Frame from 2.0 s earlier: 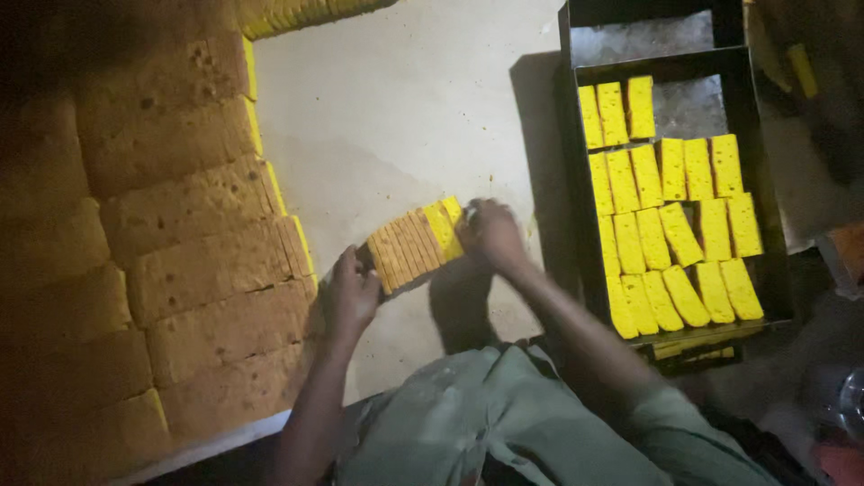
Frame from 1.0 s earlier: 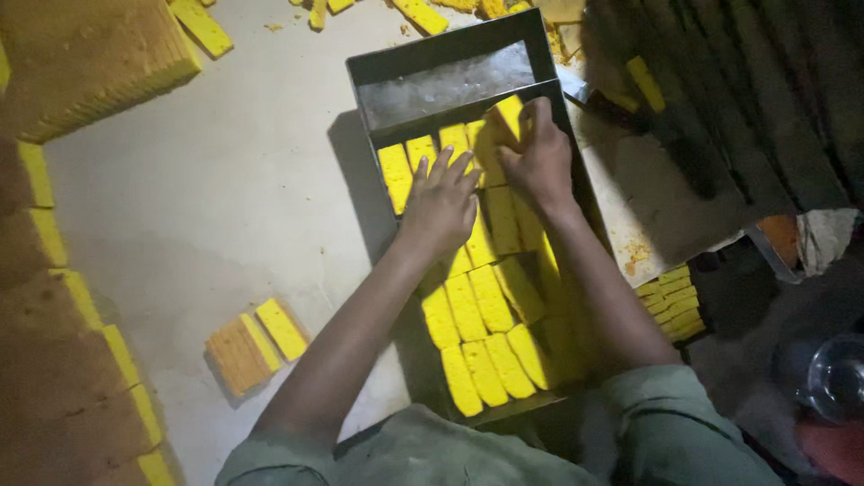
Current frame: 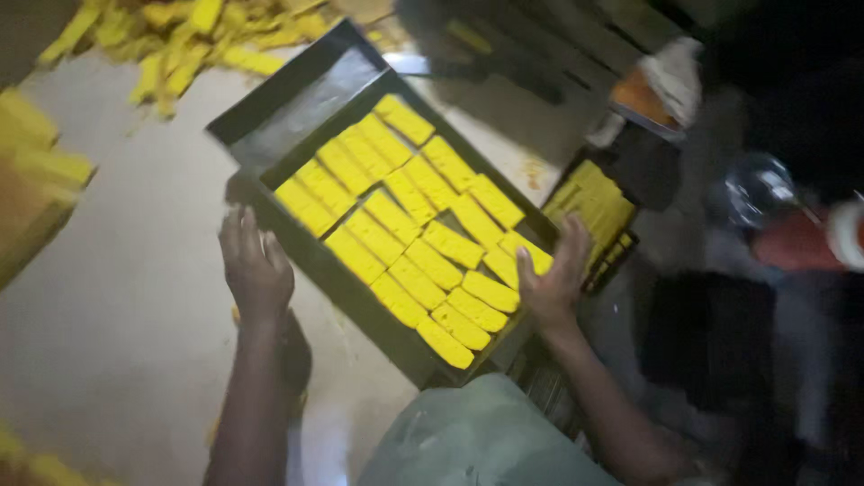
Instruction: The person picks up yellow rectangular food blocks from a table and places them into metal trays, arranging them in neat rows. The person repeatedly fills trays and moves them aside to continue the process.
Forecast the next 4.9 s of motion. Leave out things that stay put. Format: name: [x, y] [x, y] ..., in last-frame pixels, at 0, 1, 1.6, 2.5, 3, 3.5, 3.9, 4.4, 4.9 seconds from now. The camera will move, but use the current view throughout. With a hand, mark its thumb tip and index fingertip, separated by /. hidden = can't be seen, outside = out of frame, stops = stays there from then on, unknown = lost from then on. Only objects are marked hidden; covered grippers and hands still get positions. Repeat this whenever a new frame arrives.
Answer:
dark metal tray: [412, 227] [556, 299] [603, 261] [602, 246] stops
dark metal tray: [297, 97] [350, 176] [437, 251] [408, 230] [382, 209] stops
small stack of yellow slices: [244, 424] [244, 424] [244, 424] [244, 424] [244, 424] [244, 471] [334, 402] [434, 279] [455, 268]
left hand: [266, 239]/[246, 214] [433, 267]/[434, 243] [486, 339]/[479, 294] [441, 383]/[414, 360] outside [246, 466]/[222, 453] [334, 402]/[312, 382] [386, 301]/[381, 280] [433, 297]/[412, 267]
right hand: [516, 257]/[548, 228] [642, 384]/[626, 378] [668, 304]/[662, 309] [491, 437]/[470, 429] [266, 349]/[259, 326] [286, 420]/[275, 398] [361, 396]/[357, 339] [447, 283]/[451, 232] [472, 256]/[481, 226]

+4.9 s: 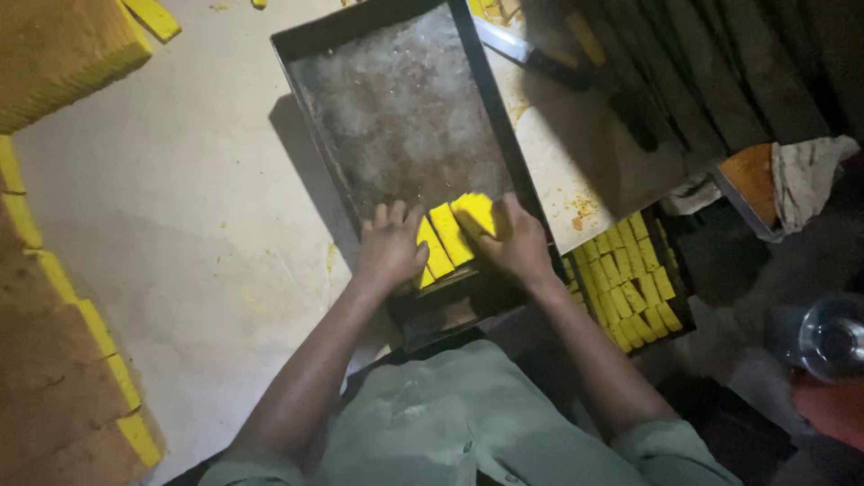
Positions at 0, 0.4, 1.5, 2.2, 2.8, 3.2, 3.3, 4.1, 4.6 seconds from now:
sliced yellow cake loaf: hidden hidden outside outside outside [130, 92] [171, 160] [220, 252] [220, 252]
sliced yellow cake loaf: hidden hidden [70, 55] [68, 59] [72, 63] [164, 152] [200, 220] [229, 325] [220, 331]
handful of yellow slices: hidden hidden hidden hidden hidden hidden hidden [286, 270] [410, 164]
left hand: [423, 252]/[416, 215] [488, 231]/[478, 187] [33, 81]/outside outside [27, 40]/outside [111, 149]/[66, 93] [165, 217]/[112, 165] [183, 353]/[170, 332] [366, 194]/[368, 159]
right hand: [477, 230]/[500, 204] [512, 221]/[525, 203] [177, 27]/outside outside [134, 15]/outside [230, 112]/[193, 44] [258, 182]/[221, 113] [297, 290]/[322, 242] [416, 191]/[434, 146]

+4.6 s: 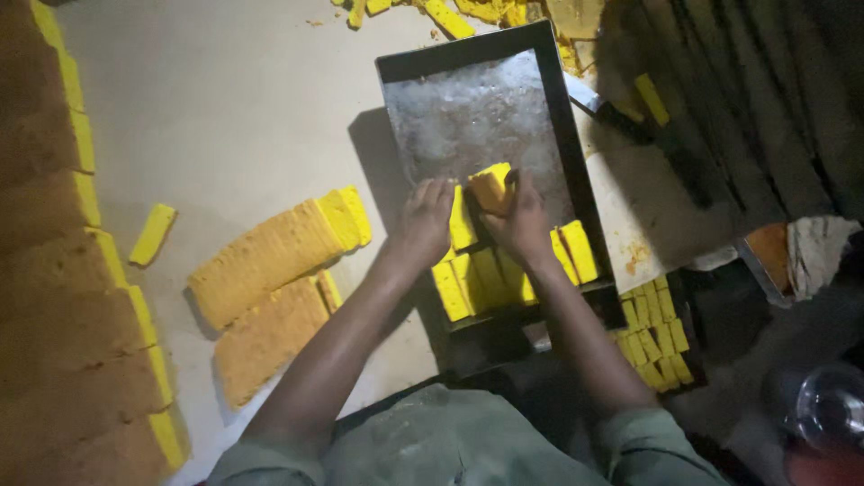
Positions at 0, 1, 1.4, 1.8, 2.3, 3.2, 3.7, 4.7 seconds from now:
sliced yellow cake loaf: [277, 254] [277, 254] [278, 250] [283, 244] [286, 249] [247, 269] stops
handful of yellow slices: [489, 190] [501, 209] [501, 209] [501, 209] [501, 209] [501, 209] [501, 209] hidden
single yellow slice: hidden hidden hidden [351, 206] [338, 114] stops
handful of yellow slices: hidden hidden hidden hidden hidden [447, 123] [516, 103] [493, 127]
left hand: [438, 213]/[445, 180] [466, 241]/[439, 203] [312, 266]/[298, 240] [222, 293]/[202, 269] [220, 295]/[198, 276] [433, 198]/[410, 145] [445, 172]/[447, 120] [464, 195]/[455, 168]
right hand: [483, 216]/[509, 176] [502, 162]/[505, 140] [368, 212]/[367, 196] [342, 214]/[349, 208] [353, 191]/[361, 184] [457, 162]/[476, 94] [505, 150]/[519, 95] [446, 112]/[463, 96]

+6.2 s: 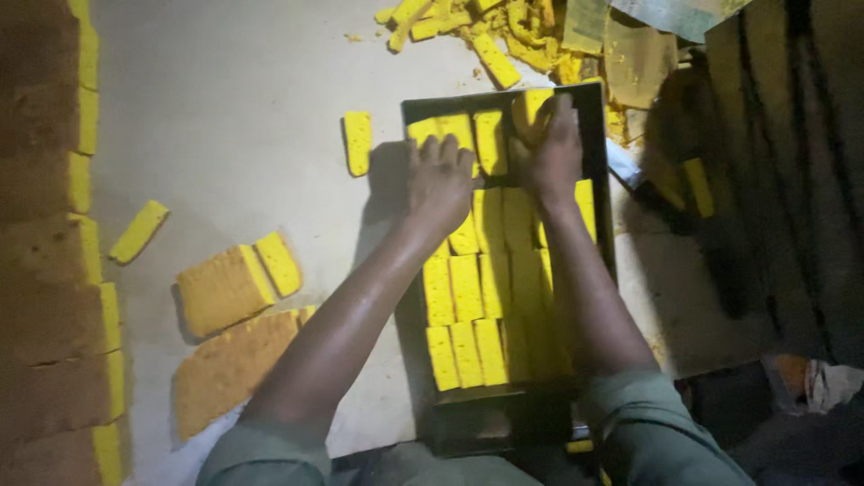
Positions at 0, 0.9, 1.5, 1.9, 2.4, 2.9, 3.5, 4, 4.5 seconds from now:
dark metal tray: [510, 243] [510, 243] [506, 227] [562, 313] [669, 485] [651, 369] [656, 413] stops
dark metal tray: hidden hidden hidden [455, 258] [489, 270] [463, 283] [516, 306] stops
sliced yellow cake loaf: [232, 367] [232, 367] [232, 367] [232, 367] [232, 367] [232, 367] [232, 367] [266, 373] [280, 368]
handful of yellow slices: [532, 115] [536, 141] hidden hidden hidden hidden hidden hidden hidden
handful of yellow slices: hidden hidden hidden hidden hidden hidden hidden [325, 344] [475, 379]
left hand: [478, 182]/[469, 153] [362, 223]/[347, 193] [444, 285]/[418, 248] [444, 316]/[444, 264] [409, 304]/[404, 254] [373, 329]/[359, 288] [274, 381]/[265, 342] [203, 379]/[210, 355] [443, 370]/[460, 347]
right hand: [510, 136]/[539, 113] [512, 222]/[535, 192] [527, 359]/[519, 364] outside/[545, 484] outside [562, 397]/[553, 393] [347, 419]/[356, 399] [321, 371]/[358, 324] [481, 391]/[516, 355]

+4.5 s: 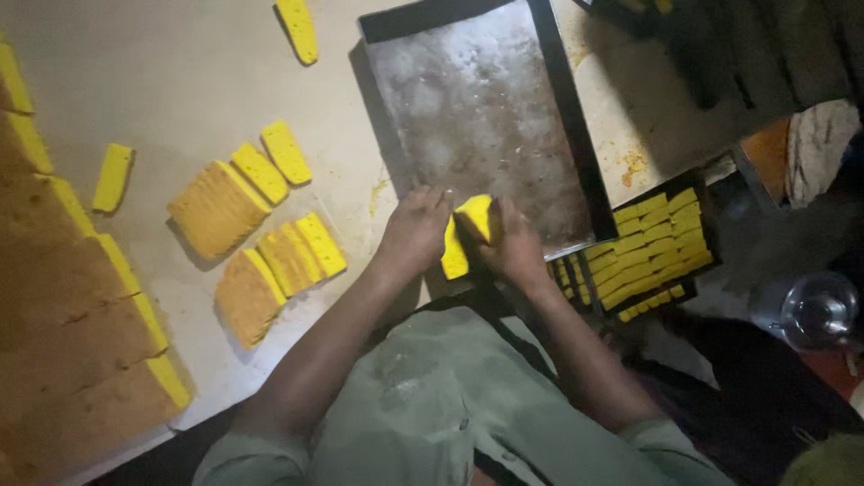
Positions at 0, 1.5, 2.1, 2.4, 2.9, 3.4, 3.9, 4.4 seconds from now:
dark metal tray: [486, 142] [473, 113] [468, 123] [545, 137] stops
handful of yellow slices: [467, 229] [529, 232] stops
left hand: [434, 223]/[444, 199] [467, 214]/[481, 187] [432, 234]/[443, 199] [460, 250]/[464, 204] [189, 263]/[153, 238] [152, 179]/[137, 158] [172, 239]/[155, 221] [196, 228]/[191, 207]
right hand: [477, 244]/[502, 201] [537, 431]/[541, 437] [598, 267]/[616, 256] [546, 220]/[557, 193] [261, 148]/[263, 131] [272, 146]/[273, 118] [254, 168]/[257, 152] [236, 196]/[252, 160]

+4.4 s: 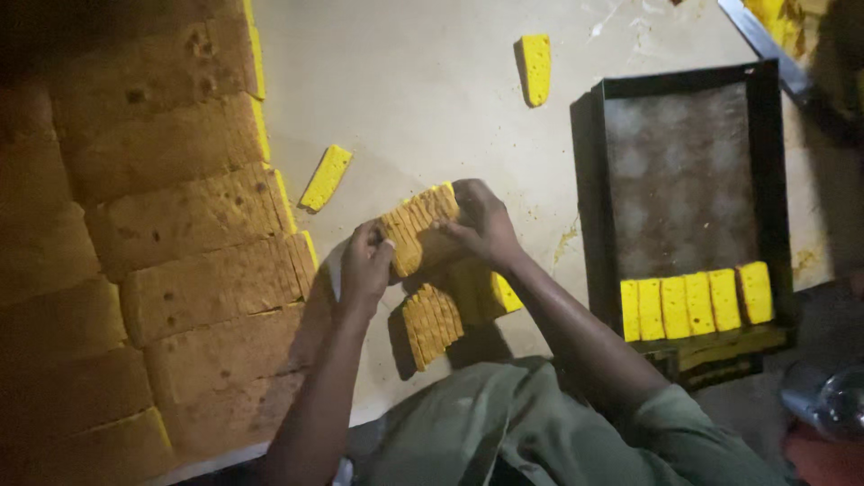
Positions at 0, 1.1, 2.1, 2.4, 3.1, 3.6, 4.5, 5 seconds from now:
sliced yellow cake loaf: [419, 229] [437, 236] [437, 236] [437, 236] [437, 236] [437, 236] [429, 229] [494, 207]
sliced yellow cake loaf: [443, 317] [443, 317] [456, 294] [441, 293] [634, 157] [660, 177] [680, 181] [680, 181]
handful of yellow slices: [437, 213] [660, 226] [696, 249] stops
left hand: [388, 245]/[379, 221] [639, 244]/[645, 213] [436, 322]/[413, 291] [422, 321]/[407, 289] [618, 180]/[627, 142] [644, 174]/[647, 143] [457, 250]/[439, 216] [477, 235]/[482, 209]
right hand: [441, 224]/[464, 193] [674, 244]/[700, 217] [513, 293]/[516, 263] [462, 304]/[486, 276] [636, 184]/[672, 148] [699, 183]/[723, 165] [533, 219]/[540, 196] [502, 228]/[522, 197]

